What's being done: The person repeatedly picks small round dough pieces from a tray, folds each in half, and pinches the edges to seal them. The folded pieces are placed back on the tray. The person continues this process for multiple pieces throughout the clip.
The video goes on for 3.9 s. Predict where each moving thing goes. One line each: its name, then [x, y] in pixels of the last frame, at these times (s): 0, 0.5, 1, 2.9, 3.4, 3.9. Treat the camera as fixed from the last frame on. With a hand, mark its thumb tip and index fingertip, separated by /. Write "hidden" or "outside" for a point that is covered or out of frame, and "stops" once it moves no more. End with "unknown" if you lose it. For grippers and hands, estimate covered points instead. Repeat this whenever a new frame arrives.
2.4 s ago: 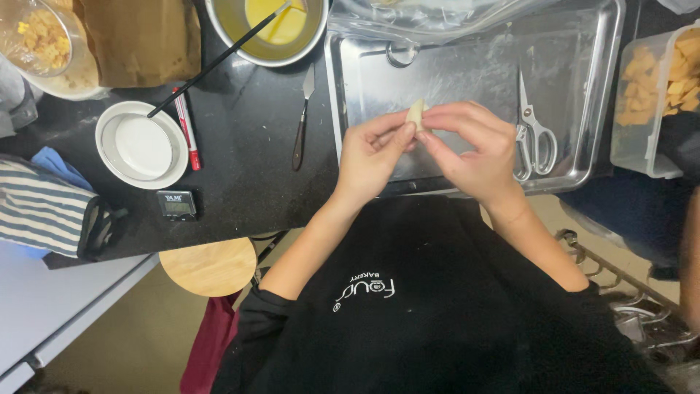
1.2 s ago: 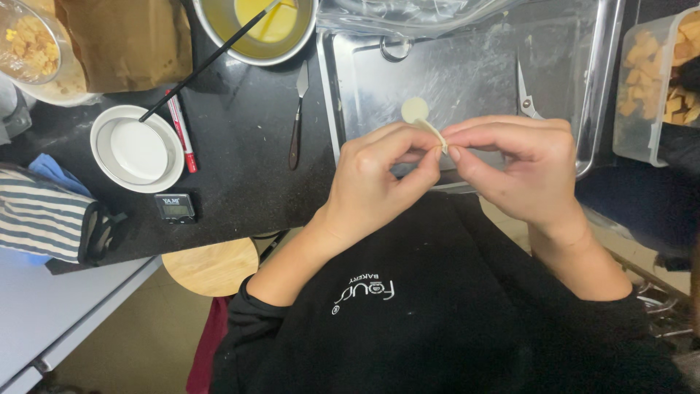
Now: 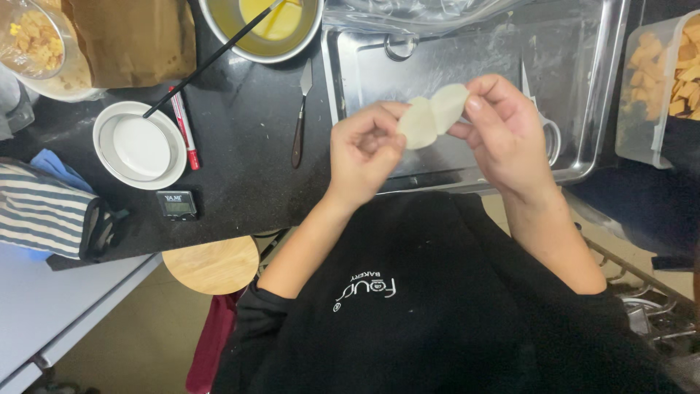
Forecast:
clear plastic zip bag of dough rounds: [416, 11] [416, 11] [416, 11] hidden outside outside
small round dough disc: [417, 126] [387, 112] [419, 110] hidden hidden hidden
small round dough disc: [450, 105] [419, 111] [420, 110] hidden hidden hidden
left hand: [401, 135]/[399, 136] [385, 109]/[382, 97] [424, 115]/[423, 90] unknown
right hand: [475, 99]/[465, 98] [425, 102]/[426, 97] [425, 117]/[429, 93] unknown

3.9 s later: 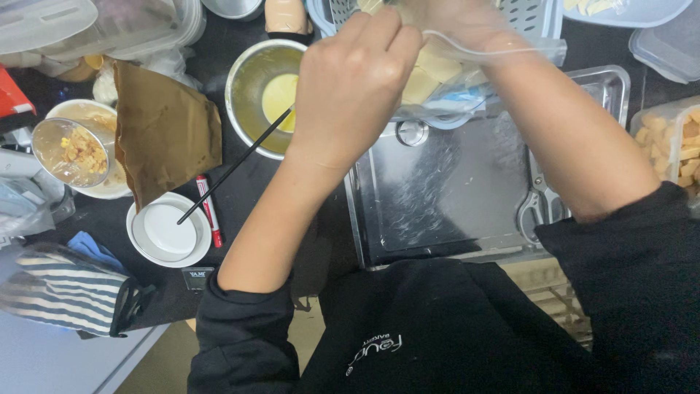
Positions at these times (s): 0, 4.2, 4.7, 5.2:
thick round dough piece: hidden hidden [437, 45] [453, 47]

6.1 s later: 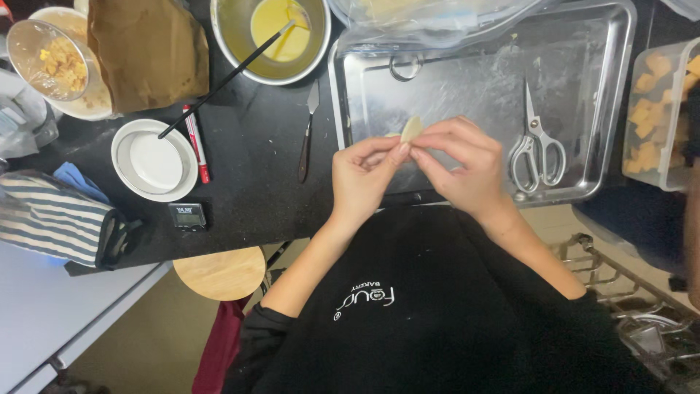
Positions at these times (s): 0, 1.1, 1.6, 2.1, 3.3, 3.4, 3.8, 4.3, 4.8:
small round dough disc: [412, 129] [431, 152] [430, 157] [431, 159] [428, 160] [427, 160] [428, 162] [425, 157] [429, 172]
small round dough disc: [411, 129] [430, 151] [429, 156] [430, 158] [427, 159] [427, 160] [428, 162] [424, 156] [419, 159]
small round dough disc: [411, 129] [430, 151] [429, 156] [430, 158] [427, 159] [427, 160] [428, 162] [424, 156] [419, 159]
small round dough disc: [410, 129] [428, 151] [427, 156] [428, 158] [425, 159] [425, 160] [426, 161] [423, 156] [417, 159]
left hand: [400, 151]/[403, 140] [436, 180]/[434, 170] [437, 186]/[436, 173] [437, 189]/[438, 176] [437, 190]/[431, 181] [438, 191]/[432, 182] [437, 192]/[432, 183] [435, 185]/[428, 171] [424, 186]/[422, 176]
right hand: [417, 152]/[422, 144] [451, 167]/[450, 156] [453, 173]/[450, 163] [454, 175]/[450, 164] [452, 179]/[450, 167] [452, 178]/[450, 166] [453, 181]/[448, 167] [445, 175]/[445, 164] [429, 160]/[428, 148]

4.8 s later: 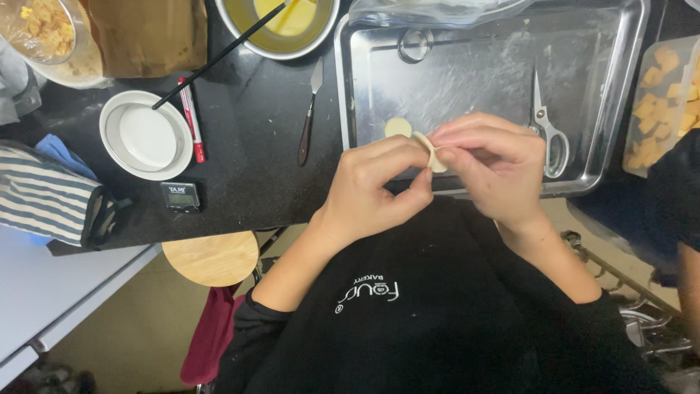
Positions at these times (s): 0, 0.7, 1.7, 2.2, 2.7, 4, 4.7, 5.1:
small round dough disc: [436, 158] [444, 103] stops
small round dough disc: [425, 144] [422, 123] [434, 127] [430, 134] [425, 138] [428, 140] [444, 145] [464, 99]
small round dough disc: [425, 144] [423, 123] [433, 127] [430, 134] [425, 138] [427, 139] [432, 136] [404, 123]
small round dough disc: [423, 144] [422, 123] [432, 127] [429, 134] [425, 138] [426, 139] [431, 136] [404, 123]
left hand: [429, 173]/[428, 162] [415, 145]/[415, 138] [431, 157]/[437, 143] [433, 162]/[437, 148] [435, 166]/[432, 153] [433, 169]/[431, 157] [423, 151]/[421, 146] [394, 132]/[396, 127]
right hand: [435, 147]/[435, 134] [475, 105]/[489, 81] [450, 148]/[452, 135] [451, 152]/[449, 139] [449, 155]/[445, 143] [444, 162]/[444, 143] [461, 133]/[461, 129] [481, 97]/[482, 91]

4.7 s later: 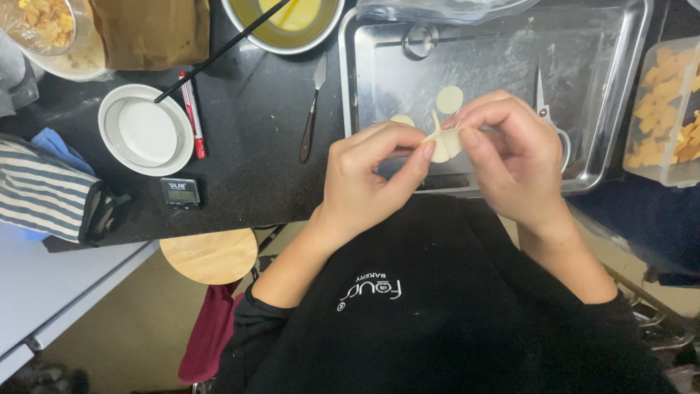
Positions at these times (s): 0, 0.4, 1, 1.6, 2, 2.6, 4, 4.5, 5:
small round dough disc: [448, 142] [466, 97] stops
small round dough disc: [436, 134] [407, 120] [430, 131] [429, 140] [428, 140] [431, 144] [441, 145] [464, 122] [444, 139]
small round dough disc: [435, 134] [407, 120] [428, 131] [427, 140] [426, 140] [429, 144] [440, 145] [462, 122] [440, 139]
left hand: [428, 148]/[425, 143] [397, 129]/[400, 124] [435, 159]/[440, 147] [437, 166]/[442, 157] [436, 167]/[440, 155] [439, 178]/[442, 165] [432, 151]/[438, 131] [452, 158]/[461, 131] [446, 168]/[449, 159]
right hand: [465, 130]/[465, 127] [483, 95]/[484, 89] [451, 150]/[450, 139] [454, 158]/[451, 144] [453, 159]/[450, 146] [454, 164]/[452, 151] [451, 152]/[462, 114] [470, 146]/[476, 130] [463, 161]/[463, 145]

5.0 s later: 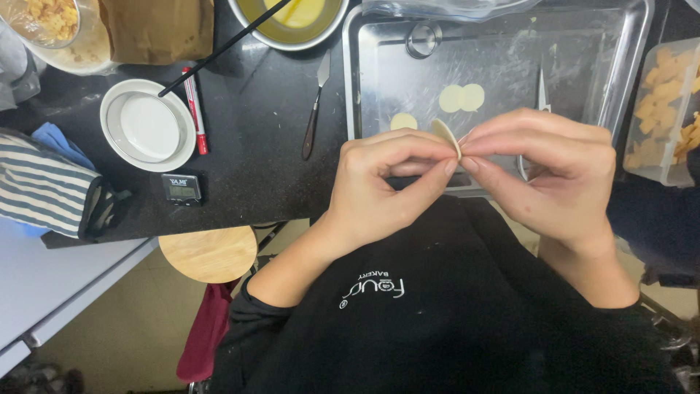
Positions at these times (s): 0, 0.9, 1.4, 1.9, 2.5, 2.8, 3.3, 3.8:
small round dough disc: [451, 98] [451, 98] [451, 98] [451, 98] [451, 98] [451, 98] [451, 98] [463, 104]
small round dough disc: [447, 136] [443, 141] [443, 143] [441, 135] [463, 132] [478, 107] [466, 107] [468, 101]
small round dough disc: [444, 136] [442, 141] [442, 143] [437, 134] [446, 134] [439, 141] [411, 105] [461, 102]
left hand: [449, 165]/[453, 156] [448, 174]/[452, 156] [448, 178]/[452, 160] [450, 166]/[448, 146] [440, 149]/[438, 144] [423, 153]/[419, 157] [414, 101]/[412, 89] [459, 99]/[464, 95]
right hand: [467, 158]/[467, 142] [459, 157]/[460, 143] [464, 160]/[462, 146] [453, 146]/[457, 136] [459, 149]/[464, 118] [475, 104]/[473, 100] [463, 99]/[468, 84] [456, 100]/[470, 84]

